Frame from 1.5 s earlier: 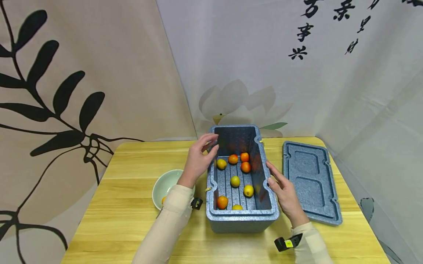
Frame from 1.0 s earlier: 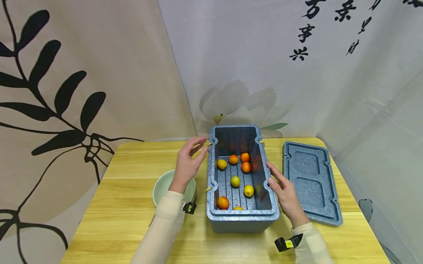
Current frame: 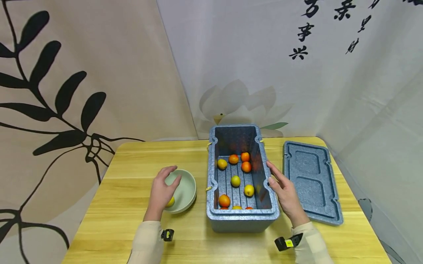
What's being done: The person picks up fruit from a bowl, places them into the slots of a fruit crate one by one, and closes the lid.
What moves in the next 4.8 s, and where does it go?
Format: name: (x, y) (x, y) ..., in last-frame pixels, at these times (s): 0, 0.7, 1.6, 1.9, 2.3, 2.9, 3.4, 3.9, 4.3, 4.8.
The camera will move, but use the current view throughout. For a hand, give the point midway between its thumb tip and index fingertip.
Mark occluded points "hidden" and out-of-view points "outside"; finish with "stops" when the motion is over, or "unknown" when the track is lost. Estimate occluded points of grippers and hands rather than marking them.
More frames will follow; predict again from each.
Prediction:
yellow lemon: (170, 201) (169, 200) (172, 199) (174, 198) (177, 190) (184, 173) (194, 161) (201, 152) (210, 145) (220, 140)
left hand: (175, 172) (168, 192) (170, 202) (172, 200) (176, 189) (182, 172) (190, 161) (197, 152) (206, 145) (215, 139)

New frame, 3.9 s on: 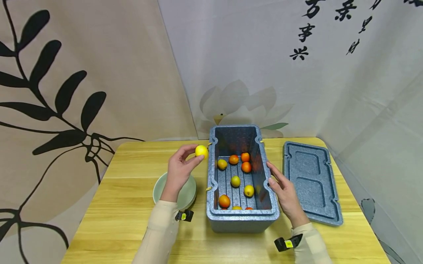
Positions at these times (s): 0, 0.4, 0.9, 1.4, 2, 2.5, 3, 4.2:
yellow lemon: (202, 152) (210, 145) (220, 140) (227, 136) (231, 153) (245, 179) stops
left hand: (198, 152) (206, 145) (215, 139) (222, 135) (227, 137) (225, 138) (208, 147) (253, 262)

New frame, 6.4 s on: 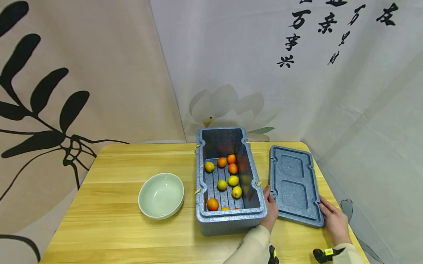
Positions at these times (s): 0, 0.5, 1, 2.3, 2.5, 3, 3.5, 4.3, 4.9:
blue-gray foam crate lid: (295, 183) (306, 183) (325, 174) (257, 139) (245, 137) (230, 136) (227, 141) (229, 137) (239, 111)
right hand: (316, 199) (330, 196) (359, 190) (288, 145) (275, 145) (258, 145) (254, 145) (258, 141) (266, 131)

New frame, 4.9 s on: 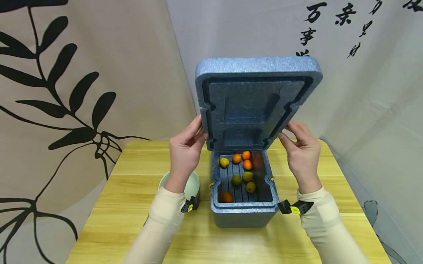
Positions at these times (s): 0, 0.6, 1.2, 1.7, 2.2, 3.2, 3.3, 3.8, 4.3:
blue-gray foam crate lid: (248, 107) (255, 137) (245, 149) (243, 155) (242, 159) (243, 160) (243, 159) (243, 159) hidden
left hand: (202, 125) (202, 136) (205, 145) (213, 156) (212, 158) (210, 159) (211, 159) (209, 162) unknown
right hand: (277, 127) (282, 131) (275, 142) (268, 151) (265, 153) stops

